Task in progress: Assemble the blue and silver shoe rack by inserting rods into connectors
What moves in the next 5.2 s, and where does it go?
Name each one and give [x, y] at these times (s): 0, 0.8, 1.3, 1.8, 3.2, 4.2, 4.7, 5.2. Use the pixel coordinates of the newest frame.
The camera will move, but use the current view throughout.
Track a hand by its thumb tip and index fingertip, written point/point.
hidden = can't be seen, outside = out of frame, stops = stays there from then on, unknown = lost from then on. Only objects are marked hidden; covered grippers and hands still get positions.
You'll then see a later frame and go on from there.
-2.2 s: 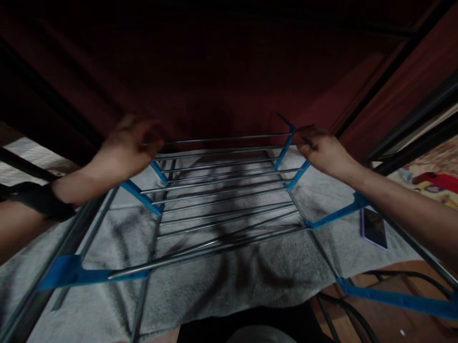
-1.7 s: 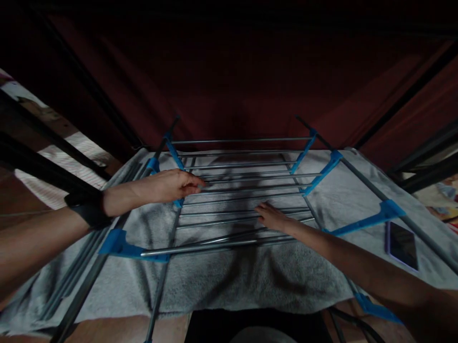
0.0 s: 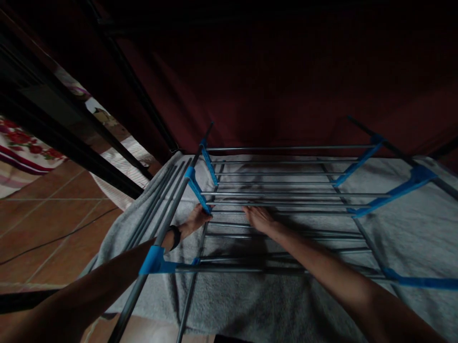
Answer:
silver metal rod: [276, 227] [276, 227] [276, 227] [276, 227] [276, 227] [271, 227] [273, 231] [289, 225]

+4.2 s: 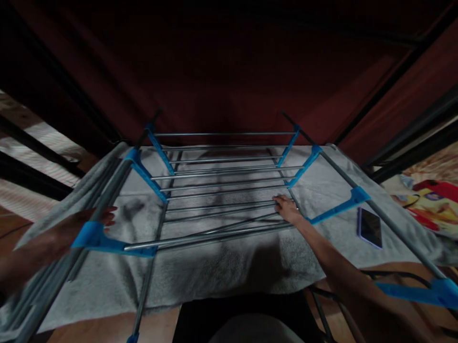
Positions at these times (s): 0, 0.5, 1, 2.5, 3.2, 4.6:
silver metal rod: [225, 205] [226, 206] [228, 193] [213, 170] [223, 169] [225, 170]
right hand: [277, 208]/[272, 201] [278, 206]/[275, 206] [287, 205]/[283, 204] [319, 151]/[320, 154] [320, 152]/[316, 154] [318, 153]/[315, 154]

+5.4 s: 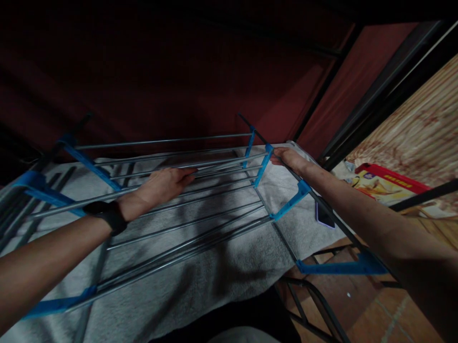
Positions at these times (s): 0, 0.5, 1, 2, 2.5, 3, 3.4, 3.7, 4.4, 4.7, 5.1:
blue and silver shoe rack frame: [195, 192] [195, 191] [195, 192] [196, 194] [183, 196] [179, 199] [179, 199] [185, 194] stops
silver metal rod: [173, 175] [172, 173] [168, 175] [173, 173] [183, 172] [189, 170] [193, 169] [195, 167] stops
left hand: [192, 177]/[193, 172] [192, 174]/[194, 170] [188, 178]/[195, 167] [192, 175]/[194, 168] [187, 175]/[192, 173] [188, 175]/[189, 175] [171, 170]/[169, 168] [37, 149]/[45, 151] [47, 202]/[61, 179] [51, 204]/[58, 184] [55, 198]/[59, 183]
right hand: [271, 153]/[270, 154] [270, 153]/[270, 155] [271, 154]/[271, 155] [270, 155]/[274, 157] [273, 154]/[271, 159] [239, 166]/[230, 156] [197, 173]/[189, 174] [200, 173]/[187, 171] stops

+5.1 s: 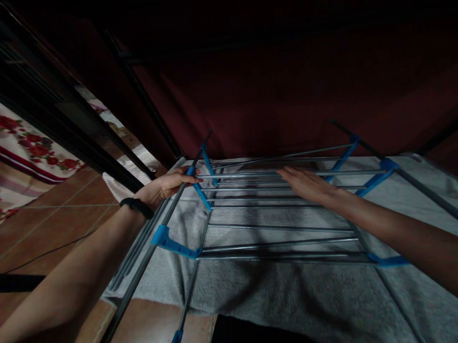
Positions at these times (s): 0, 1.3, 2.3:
left hand: [201, 183]/[201, 173] [200, 166]/[200, 170] [201, 163]/[201, 171]

